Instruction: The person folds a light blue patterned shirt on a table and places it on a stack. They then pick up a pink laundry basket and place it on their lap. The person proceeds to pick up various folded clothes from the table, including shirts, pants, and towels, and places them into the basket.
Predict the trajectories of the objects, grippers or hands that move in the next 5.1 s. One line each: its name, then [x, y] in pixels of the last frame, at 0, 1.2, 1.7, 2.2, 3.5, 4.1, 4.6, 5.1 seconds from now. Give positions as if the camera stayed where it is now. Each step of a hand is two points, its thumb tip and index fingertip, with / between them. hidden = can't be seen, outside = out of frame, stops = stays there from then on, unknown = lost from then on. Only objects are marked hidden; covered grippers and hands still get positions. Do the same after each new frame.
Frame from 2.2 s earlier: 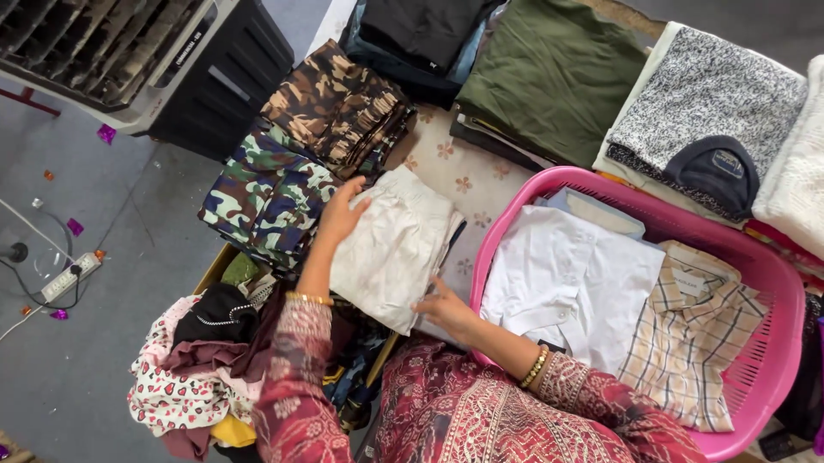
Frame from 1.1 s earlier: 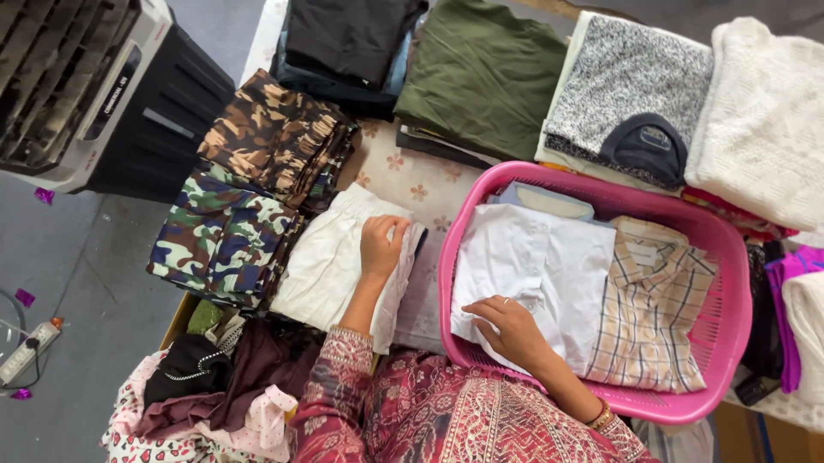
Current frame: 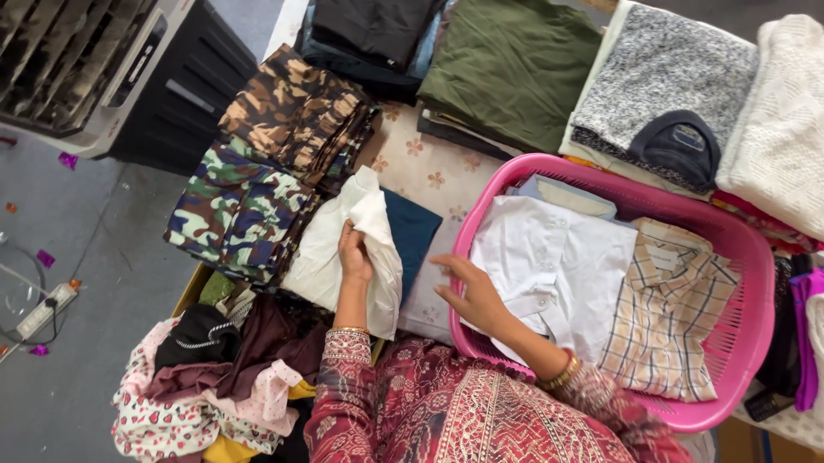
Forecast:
white shorts: [348, 255] [327, 223] [694, 318] [682, 311] [646, 300] stops
grey speckled T-shirt with navy collar: [664, 98] [664, 98] [664, 98] [664, 98] [664, 98] [642, 69] [639, 74] [372, 183]
left hand: [361, 229]/[361, 213] [326, 290]/[310, 269] [593, 361]/[596, 332] [604, 368]/[593, 340] [537, 212]/[546, 207] [562, 113]/[578, 126] [577, 70]/[577, 63] [319, 193]/[314, 175]
right hand: [433, 291]/[431, 258] [388, 242]/[368, 203] [763, 274]/[771, 243] [725, 286]/[754, 252] [645, 189]/[654, 152] [662, 142]/[655, 99] [643, 151]/[642, 102] [392, 235]/[369, 205]

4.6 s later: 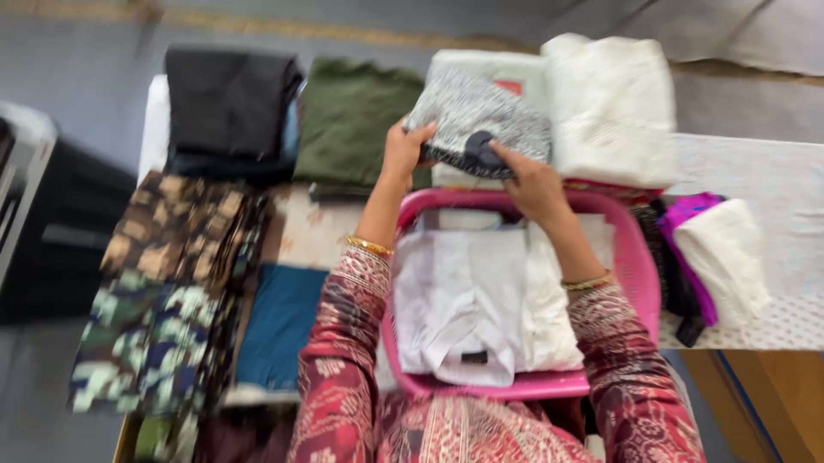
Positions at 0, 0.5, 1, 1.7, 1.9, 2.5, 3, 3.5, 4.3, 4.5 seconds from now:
grey speckled T-shirt with navy collar: [479, 125] [276, 282] [281, 319] [282, 342] [282, 342] [282, 342] [282, 342] [282, 342] hidden hidden
cream knit sweater: [609, 111] [609, 111] [609, 111] [609, 111] [598, 128] [548, 281] [539, 279] [381, 323] [264, 333] [266, 343]
left hand: [432, 126]/[431, 118] [223, 306]/[213, 288] [242, 348]/[224, 334] [423, 278]/[421, 261] [504, 251]/[511, 245] [511, 258]/[501, 236] [533, 295]/[522, 259] [332, 351]/[326, 315] [217, 321]/[201, 316] [224, 328]/[211, 336]
right hand: [507, 182]/[491, 144] [313, 324]/[280, 303] [325, 384]/[300, 371] [577, 178]/[584, 142] [594, 174]/[585, 156] [575, 299]/[588, 265] [574, 269]/[586, 240] [438, 315]/[429, 287] [306, 339]/[315, 308] [300, 358]/[320, 323]

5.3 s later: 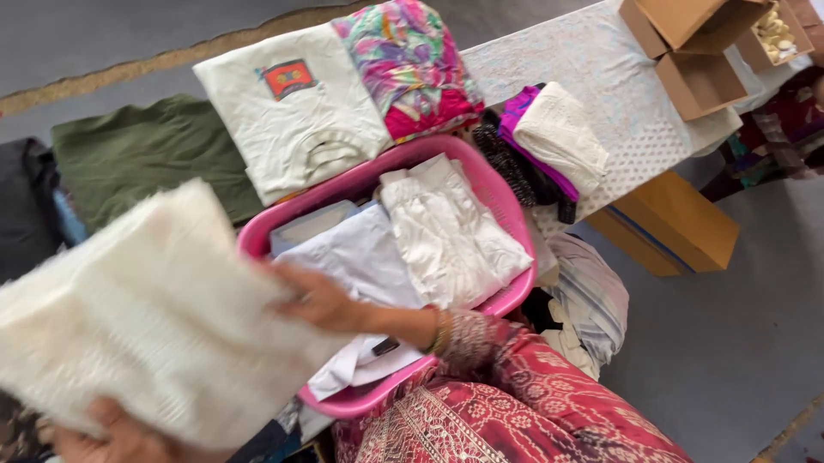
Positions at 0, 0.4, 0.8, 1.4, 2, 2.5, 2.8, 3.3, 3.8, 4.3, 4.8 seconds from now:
cream knit sweater: [161, 322] [548, 123] [571, 124] [585, 110] [575, 121] [574, 114] stops
multicolored floral clothes bundle: [407, 69] [407, 69] [407, 69] [407, 69] [407, 69] [407, 69] [407, 69] [407, 69] [394, 65] [390, 61] [380, 39]
right hand: [274, 313]/[260, 267] [595, 120]/[603, 87] [582, 133]/[585, 113] [565, 168]/[584, 120] [558, 158]/[568, 118] [563, 142]/[566, 112] [543, 144]/[550, 110] [477, 108]/[473, 90] [452, 71]/[443, 66] [436, 78]/[426, 77] [434, 77]/[419, 67]

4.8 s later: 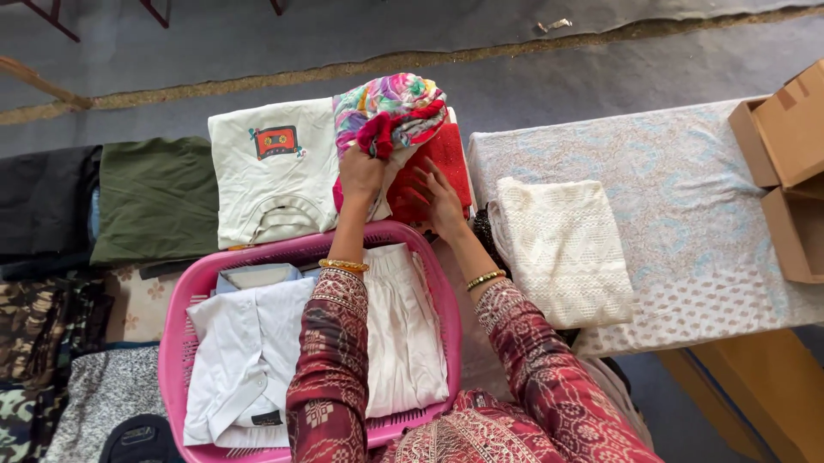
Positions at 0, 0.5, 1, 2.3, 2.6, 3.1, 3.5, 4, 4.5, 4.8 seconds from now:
multicolored floral clothes bundle: [389, 126] [436, 151] [611, 222] [583, 241] stops
folded clothes stack with red sweater: [431, 174] [431, 174] [431, 174] [431, 174] [410, 162] [403, 153] [413, 142] [497, 144] [757, 216] [821, 269]
left hand: [381, 143]/[375, 126] [455, 185]/[448, 157] [701, 305]/[690, 237] [446, 239]/[435, 236] [433, 223]/[426, 218] [423, 173]/[415, 143] [428, 163]/[414, 132] [565, 178]/[571, 128] [781, 270]/[819, 207] [821, 320]/outside
right hand: [430, 174]/[425, 158] [479, 166]/[470, 150] [573, 213]/[558, 202] [477, 225]/[489, 199] [456, 189]/[479, 186] [449, 159]/[446, 161] [453, 168]/[444, 156] [526, 185]/[503, 172] [653, 249]/[633, 230] [695, 268]/[674, 250]

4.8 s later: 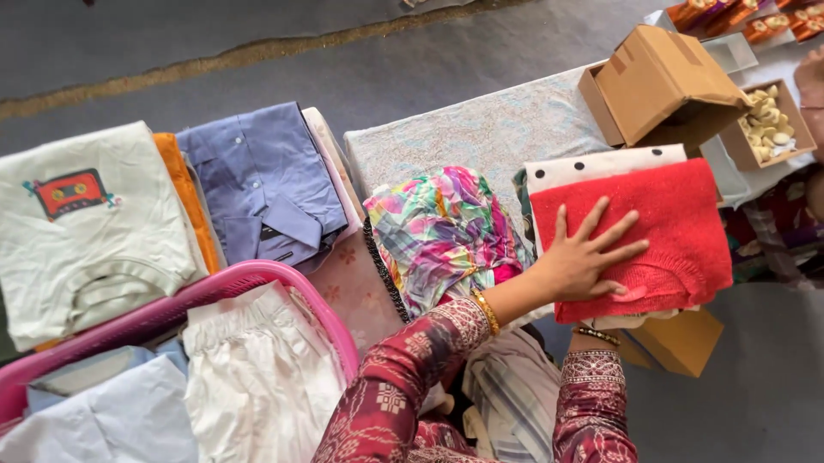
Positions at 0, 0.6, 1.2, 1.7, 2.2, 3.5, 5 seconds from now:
folded clothes stack with red sweater: [627, 235] [541, 220] [508, 240] stops
folded stack with blue collared shirt: [264, 186] [264, 186] [264, 186] [264, 186] [244, 181] [239, 176] [182, 427]
left hand: [626, 293]/[646, 240] [552, 294]/[544, 262] [230, 268]/[224, 252] [222, 321]/[218, 307] [246, 275]/[239, 258] [306, 238]/[316, 230] [131, 451]/[136, 408]
right hand: [542, 245]/[523, 231] [581, 272]/[574, 269] [294, 233]/[332, 214] [315, 214]/[322, 209] [286, 217]/[299, 200] [259, 183]/[275, 171] outside/[311, 423]

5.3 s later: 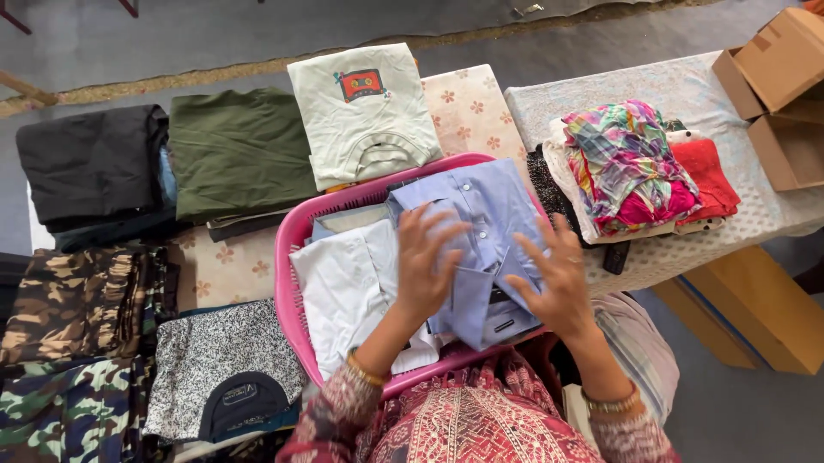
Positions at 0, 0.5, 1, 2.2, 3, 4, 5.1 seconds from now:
folded stack with cassette-print T-shirt: [364, 114] [364, 114] [364, 114] [374, 100] [373, 97] [376, 103] [368, 93]
left hand: [454, 253]/[453, 226] [486, 300]/[478, 254] [388, 220]/[393, 200] [341, 159]/[328, 149] [365, 120]/[347, 111] [359, 169]/[337, 140] [368, 181]/[351, 182]
right hand: [517, 273]/[531, 233] [501, 270]/[501, 238] [465, 181]/[466, 162] [386, 137]/[391, 117] [363, 163]/[387, 112] [376, 150]/[389, 111] [379, 138]/[399, 106]

